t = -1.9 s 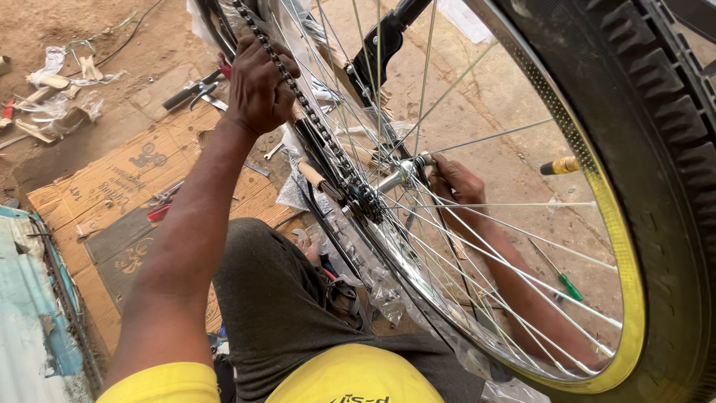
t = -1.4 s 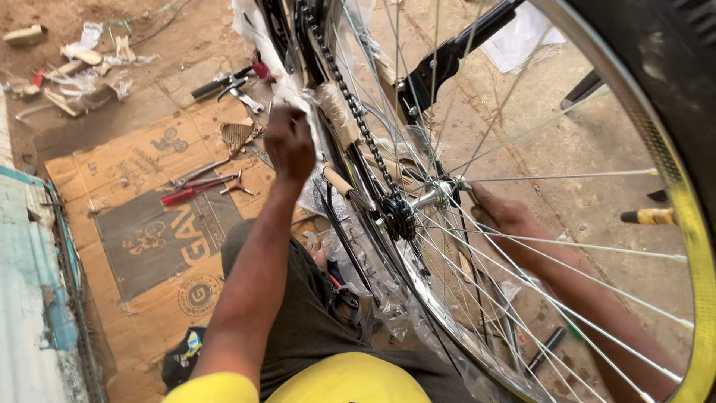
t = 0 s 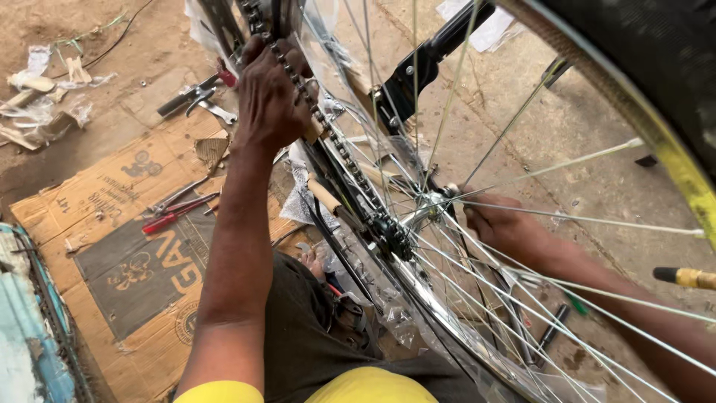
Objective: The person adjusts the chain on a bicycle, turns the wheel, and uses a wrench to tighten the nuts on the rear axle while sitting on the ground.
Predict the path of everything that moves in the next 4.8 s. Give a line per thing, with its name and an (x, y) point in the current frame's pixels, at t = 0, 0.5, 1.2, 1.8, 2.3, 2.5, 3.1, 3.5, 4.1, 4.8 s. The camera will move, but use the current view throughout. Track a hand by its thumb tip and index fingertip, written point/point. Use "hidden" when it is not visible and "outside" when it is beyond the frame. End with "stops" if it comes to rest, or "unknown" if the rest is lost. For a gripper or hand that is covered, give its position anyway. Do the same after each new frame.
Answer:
silver socket wrench: (498, 244) hidden hidden (522, 222) hidden hidden hidden hidden (361, 320) (374, 262)
left hand: (298, 82)/(297, 82) (268, 65)/(274, 74) (270, 67)/(277, 63) (269, 67)/(279, 71) (283, 65)/(285, 76) (267, 58)/(283, 63) (274, 63)/(277, 69) (278, 58)/(273, 72) (283, 62)/(268, 82) (297, 74)/(277, 88)
right hand: (464, 199)/(451, 178) (447, 195)/(443, 178) (446, 196)/(441, 186) (478, 204)/(469, 185) (444, 195)/(442, 179) (447, 194)/(444, 182) (454, 206)/(445, 193) (570, 328)/(579, 313) (356, 329)/(362, 321) (362, 268)/(371, 260)

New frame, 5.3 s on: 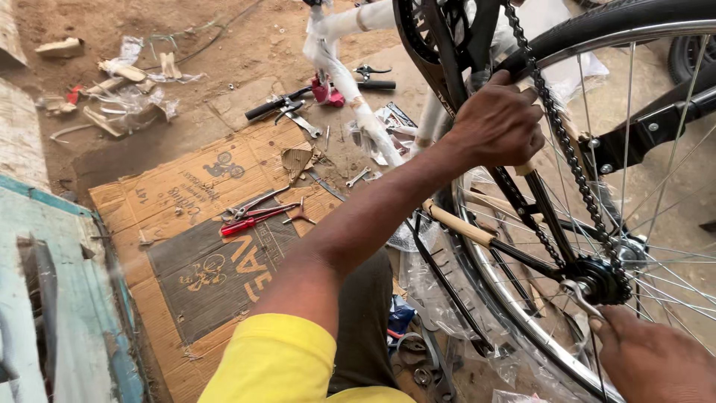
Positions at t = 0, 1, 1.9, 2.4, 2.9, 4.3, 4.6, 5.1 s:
silver socket wrench: (599, 317) (560, 290) (525, 277) (634, 372) (649, 355) (515, 325) hidden hidden
silver axle nut: (580, 289) (573, 282) (562, 292) (571, 277) (576, 273) (572, 283) stops
left hand: (529, 128)/(506, 138) (530, 103)/(496, 112) (526, 103)/(495, 119) (522, 102)/(496, 117) (521, 104)/(507, 114) (535, 110)/(528, 101) (538, 140)/(533, 135) (571, 283)/(547, 272)
right hand: (596, 320)/(606, 331) (547, 304)/(536, 295) (502, 281)/(496, 274) (606, 351)/(607, 353) (628, 358)/(634, 352) (456, 337)/(467, 328) outside (408, 375)/(410, 372)

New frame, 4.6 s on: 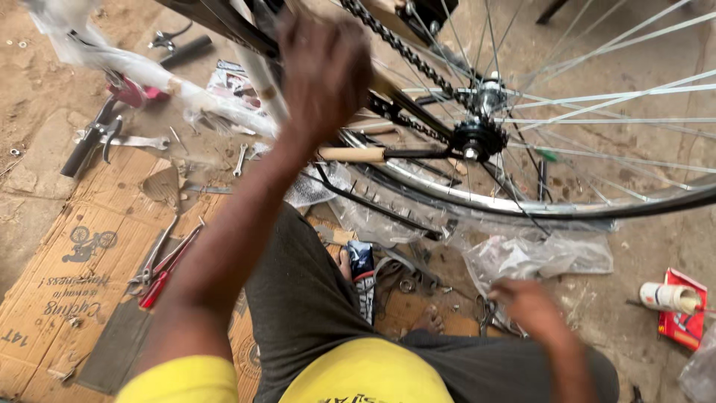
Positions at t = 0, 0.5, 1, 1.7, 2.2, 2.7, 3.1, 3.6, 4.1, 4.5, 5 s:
silver axle nut: (471, 152) (469, 153) (466, 154) (435, 179) hidden hidden hidden hidden hidden hidden hidden
left hand: (375, 45)/(367, 43) (476, 160)/(453, 163) (464, 152)/(474, 183) (444, 193)/(434, 168) (470, 191)/(460, 154) (481, 192)/(473, 152) (483, 163)/(479, 145) (488, 159)/(478, 150) (469, 138)/(481, 159) (476, 146)/(481, 159) (488, 145)/(479, 159)
right hand: (495, 293)/(495, 288) (400, 299)/(400, 295) (395, 292)/(392, 286) (478, 176)/(448, 175) (485, 163)/(458, 158) (478, 167)/(449, 157) (457, 182)/(449, 180) (453, 185)/(447, 184) (504, 191)/(497, 190) (491, 191)/(482, 191) (479, 191)/(475, 188)

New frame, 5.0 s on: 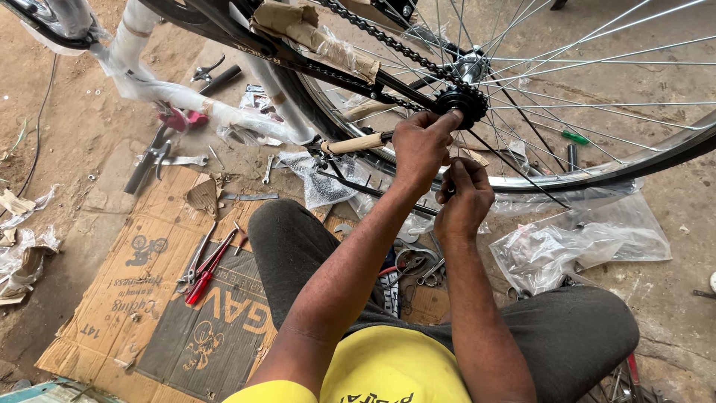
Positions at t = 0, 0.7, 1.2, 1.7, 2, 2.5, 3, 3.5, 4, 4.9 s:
black metal support rod: (381, 197) (381, 197) (381, 197) (381, 197) (386, 197) (402, 184) (419, 168) (430, 165) (439, 158) (443, 154)
left hand: (455, 114)/(452, 130) (457, 118)/(454, 131) (455, 124)/(453, 142) (360, 176)/(358, 176) (319, 165)/(326, 164) (384, 153)/(378, 145) (412, 161)/(411, 121) (421, 154)/(422, 125) (439, 152)/(415, 141) (440, 143)/(417, 137)
right hand: (460, 163)/(457, 161) (457, 162)/(453, 161) (453, 165)/(449, 164) (420, 205)/(411, 209) (404, 237)/(401, 239) (446, 190)/(445, 194) (414, 178)/(421, 187) (428, 178)/(431, 190) (438, 171)/(432, 181) (447, 174)/(437, 184)

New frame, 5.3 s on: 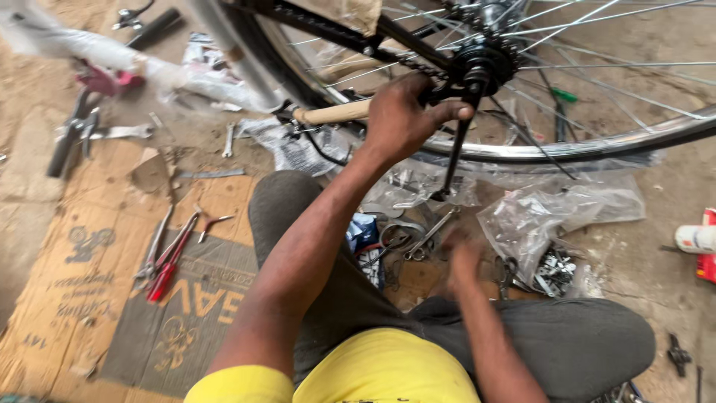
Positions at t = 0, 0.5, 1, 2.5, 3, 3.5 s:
silver axle nut: hidden hidden (488, 119) (477, 99) (475, 94) (472, 90)
black metal support rod: (459, 143) (458, 147) (454, 146) (452, 156) (451, 160) (455, 153)
left hand: (465, 118)/(432, 106) (467, 130)/(426, 121) (466, 129)/(428, 111) stops
right hand: (459, 235)/(454, 234) (415, 259)/(413, 251) (478, 128)/(489, 121) (471, 97)/(488, 119) (462, 101)/(476, 98) (453, 91)/(487, 108)

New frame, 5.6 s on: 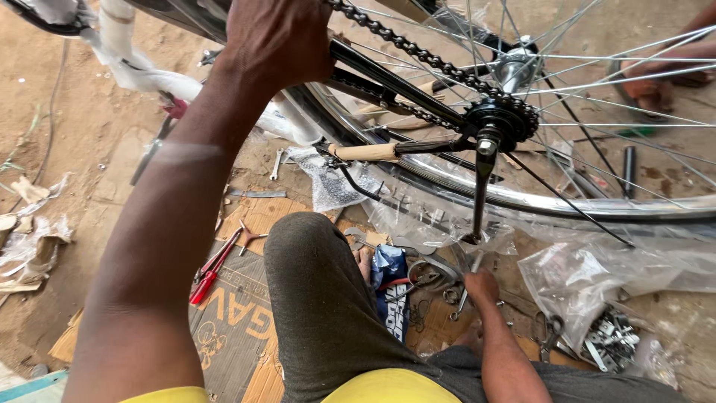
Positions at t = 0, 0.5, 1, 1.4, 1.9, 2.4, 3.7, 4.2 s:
silver socket wrench: (470, 280) (455, 267) (534, 173) (560, 175) (586, 222) (532, 227) (394, 99) hidden
silver axle nut: (487, 146) (487, 146) (487, 146) (495, 151) (505, 157) (502, 161) (488, 153) hidden
left hand: (297, 21)/(295, 21) (311, 26)/(317, 16) (321, 22)/(330, 13) (328, 26)/(331, 24) (329, 30)/(339, 19) (331, 26)/(332, 26) (335, 27)/(329, 33) (308, 29)/(310, 31)
right hand: (469, 271)/(478, 271) (450, 274)/(447, 268) (599, 218)/(575, 193) (562, 164)/(519, 142) (572, 217)/(585, 206) (545, 232)/(551, 215) (367, 137)/(354, 104) (503, 132)/(532, 155)

